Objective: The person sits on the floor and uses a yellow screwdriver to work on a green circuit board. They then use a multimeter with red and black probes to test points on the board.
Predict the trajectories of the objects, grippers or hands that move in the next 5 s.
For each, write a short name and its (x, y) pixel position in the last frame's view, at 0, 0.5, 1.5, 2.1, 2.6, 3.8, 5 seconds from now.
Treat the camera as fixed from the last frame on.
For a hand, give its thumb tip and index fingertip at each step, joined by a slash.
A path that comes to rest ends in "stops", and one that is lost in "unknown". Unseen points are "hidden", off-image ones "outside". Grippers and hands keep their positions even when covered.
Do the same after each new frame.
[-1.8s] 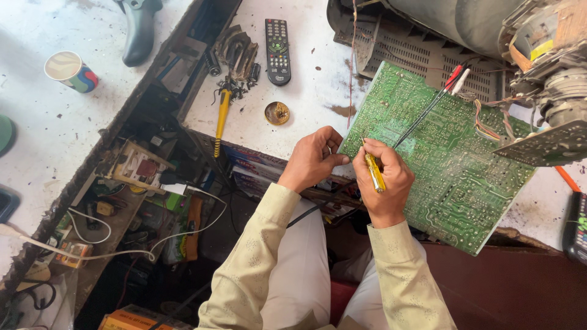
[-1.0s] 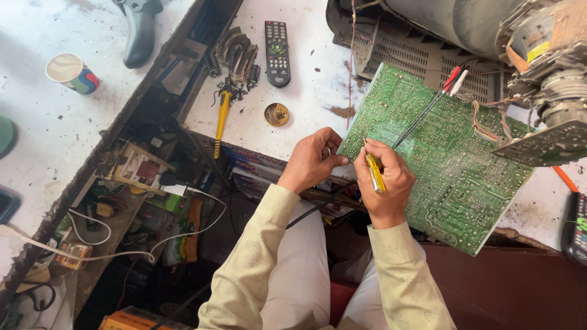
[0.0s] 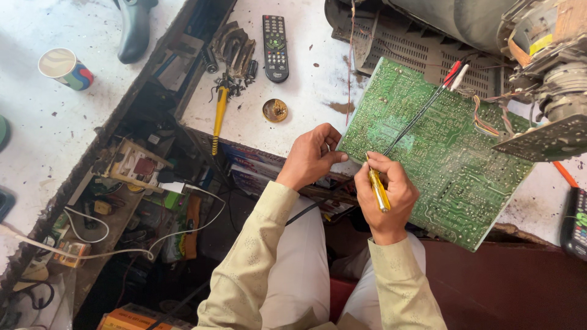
yellow screwdriver: (378, 187) (374, 175) (374, 187) (373, 187) (374, 187) (370, 188) (374, 189)

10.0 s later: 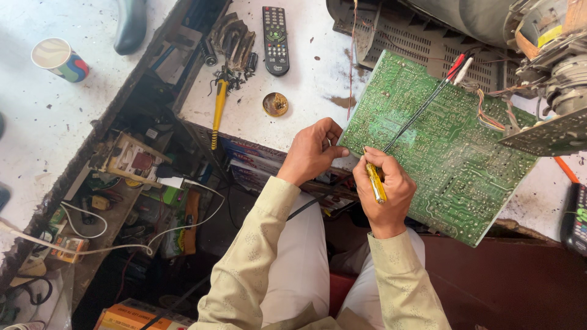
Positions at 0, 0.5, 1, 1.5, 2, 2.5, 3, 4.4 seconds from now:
yellow screwdriver: (375, 181) (375, 180) (374, 176) (374, 174) (373, 173) (373, 173) (372, 172) (371, 167)
right hand: (361, 158)/(370, 155) (362, 157)/(369, 154) (361, 153)/(369, 151) (361, 151)/(369, 149) (361, 151)/(369, 148) (360, 151)/(369, 147) (360, 150)/(368, 147) (359, 146)/(368, 142)

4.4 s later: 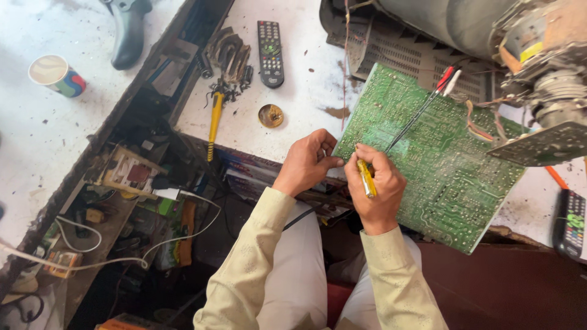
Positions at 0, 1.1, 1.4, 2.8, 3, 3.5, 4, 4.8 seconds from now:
yellow screwdriver: (365, 175) (344, 237) (343, 262) (355, 303) (355, 302) (344, 294) (341, 290) (346, 288)
red probe clip with black lead: (445, 78) (445, 78) (445, 78) (460, 59) (456, 51) (369, 102) (430, 93) (446, 96)
left hand: (341, 163)/(331, 149) (341, 165)/(331, 151) (345, 163)/(336, 142) (465, 72)/(444, 66) (462, 59)/(444, 56) (370, 106)/(375, 93) (432, 106)/(438, 88) (445, 101)/(448, 91)
right hand: (353, 155)/(361, 151) (329, 214)/(337, 209) (328, 245)/(332, 238) (338, 288)/(343, 284) (339, 289)/(343, 285) (328, 282)/(333, 273) (328, 276)/(330, 270) (334, 273)/(336, 268)

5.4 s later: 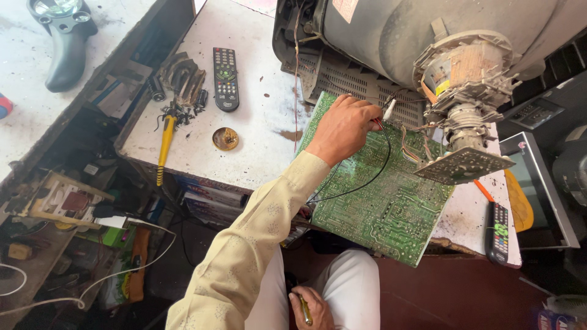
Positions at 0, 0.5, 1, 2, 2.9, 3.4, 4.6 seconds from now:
red probe clip with black lead: (378, 123) (378, 122) (379, 123) (378, 121) (379, 120) (378, 121) (319, 118)
left hand: (379, 126)/(377, 120) (379, 125)/(377, 120) (376, 124)/(380, 120) (372, 122)/(379, 117) (372, 121)/(378, 117) (370, 119)/(379, 115) (322, 120)/(316, 113)

